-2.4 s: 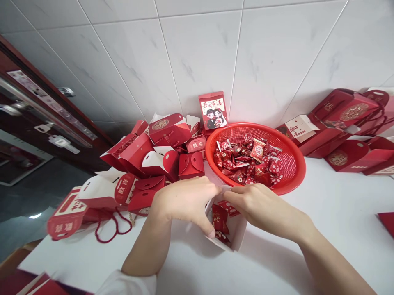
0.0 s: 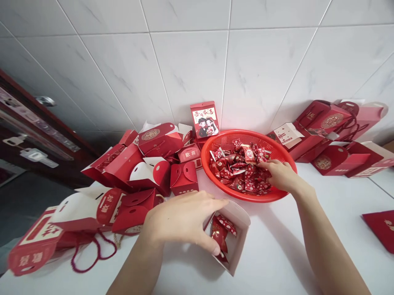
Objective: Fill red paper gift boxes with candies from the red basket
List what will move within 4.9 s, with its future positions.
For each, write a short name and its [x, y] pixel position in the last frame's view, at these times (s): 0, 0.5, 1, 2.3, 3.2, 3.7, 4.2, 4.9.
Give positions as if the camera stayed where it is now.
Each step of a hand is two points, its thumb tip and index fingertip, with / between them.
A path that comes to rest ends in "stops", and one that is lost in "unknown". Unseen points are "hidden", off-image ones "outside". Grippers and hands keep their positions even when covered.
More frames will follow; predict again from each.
red and white wrapped lollipop: hidden hidden hidden [231, 162] [232, 176] stops
left hand: [223, 260]/[225, 221] [222, 261]/[227, 217] [222, 258]/[231, 215] [228, 162]/[227, 156] [230, 173]/[230, 172] stops
right hand: [271, 178]/[256, 166] [268, 181]/[252, 168] [268, 180]/[256, 179] [255, 152]/[251, 151] [250, 167]/[244, 173] [238, 160]/[234, 158] unknown

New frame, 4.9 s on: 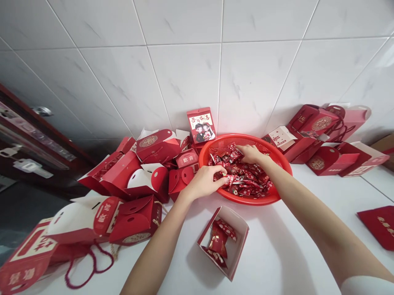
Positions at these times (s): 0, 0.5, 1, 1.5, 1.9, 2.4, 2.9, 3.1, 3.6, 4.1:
red candy packet with white dots: hidden hidden hidden hidden hidden hidden hidden [252, 160] [238, 164] [239, 172]
left hand: [229, 178]/[228, 178] [228, 178]/[228, 177] [229, 178]/[228, 177] [228, 179]/[228, 176] [229, 179]/[229, 177] [227, 178]/[228, 177] [227, 172]/[226, 174] [226, 172]/[226, 174] [231, 168]/[232, 170] [233, 169]/[230, 172]
right hand: [239, 161]/[232, 146] [237, 156]/[241, 156] unknown

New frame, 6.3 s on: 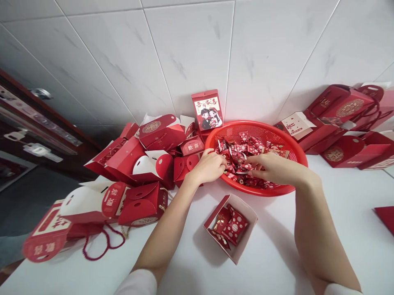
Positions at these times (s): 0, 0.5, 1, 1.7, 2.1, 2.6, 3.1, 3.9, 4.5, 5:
red gift box with folding flaps: [231, 228] [231, 228] [227, 235] [232, 241] [234, 240] [242, 246] [240, 246] [240, 247] [246, 248] [301, 247]
left hand: [220, 165]/[227, 175] [225, 165]/[232, 171] [223, 214]/[237, 219] [222, 226]/[219, 221] [225, 233]/[223, 226] [239, 259]/[229, 244] [241, 270]/[235, 254] [235, 225]/[218, 219] [239, 225]/[223, 216] [257, 230]/[239, 233]
right hand: [249, 171]/[244, 169] [257, 223]/[249, 226] [251, 218]/[256, 230] [244, 225]/[241, 217] [245, 221]/[240, 214] [246, 219]/[242, 219] [253, 215]/[250, 197] [240, 235]/[235, 224] [247, 258]/[247, 236] [292, 243]/[297, 225]

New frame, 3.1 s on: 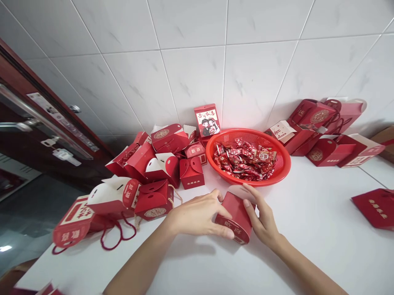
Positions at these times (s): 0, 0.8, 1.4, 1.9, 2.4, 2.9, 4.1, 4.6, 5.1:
red gift box with folding flaps: [235, 216] [236, 219] [240, 219] [278, 212] [353, 208] [373, 207] [368, 204] stops
red gift box with cord handles: [347, 115] [347, 115] [347, 115] [347, 115] [347, 115] [347, 115] [341, 121] outside [260, 216]
left hand: [237, 237]/[233, 231] [232, 209]/[218, 206] [236, 210]/[223, 204] [250, 213]/[237, 219] [244, 216]/[238, 219] [243, 216]/[237, 219] [244, 215]/[238, 217] [244, 215]/[237, 218] [246, 199]/[240, 209]
right hand: [247, 200]/[243, 185] [236, 215]/[232, 207] [243, 235]/[242, 215] [279, 222]/[282, 207] [361, 205]/[363, 204] [378, 200]/[390, 198] [330, 100]/[333, 103] outside [265, 193]/[264, 203]

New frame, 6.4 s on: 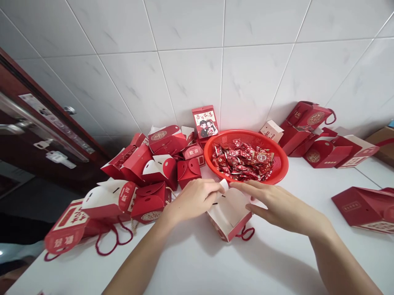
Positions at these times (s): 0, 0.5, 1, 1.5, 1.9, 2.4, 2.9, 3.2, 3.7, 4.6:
left hand: [216, 190]/[227, 194] [210, 186]/[214, 190] [218, 184]/[223, 183] [217, 174]/[220, 172] [220, 164]/[223, 169] [228, 171]/[231, 163] [233, 160]/[235, 160] [227, 164]/[231, 164] [227, 156]/[228, 156] [230, 161]/[234, 160]
right hand: [251, 202]/[230, 189] [253, 222]/[232, 203] [249, 170]/[243, 166] [250, 177]/[239, 166] [257, 172]/[247, 169] [248, 162]/[247, 159] [251, 170]/[252, 168] [252, 170]/[254, 171] [253, 162]/[246, 156] [242, 156]/[241, 151]

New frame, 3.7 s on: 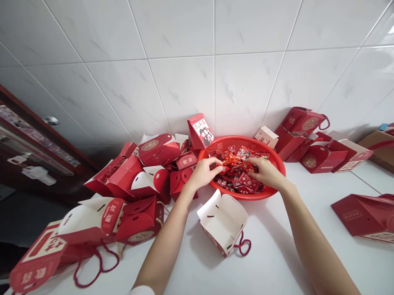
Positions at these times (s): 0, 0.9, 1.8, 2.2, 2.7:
small red wrapped candy: hidden [240, 159] [235, 164] [224, 166] [224, 167]
left hand: [222, 167]/[223, 165] [225, 171]/[230, 170] [236, 168]/[234, 165] [226, 160]/[226, 160] [226, 163]/[227, 162]
right hand: [250, 171]/[242, 165] [238, 167]/[236, 161] [235, 166]/[236, 168] [247, 174]/[246, 174] [247, 179]/[249, 179]

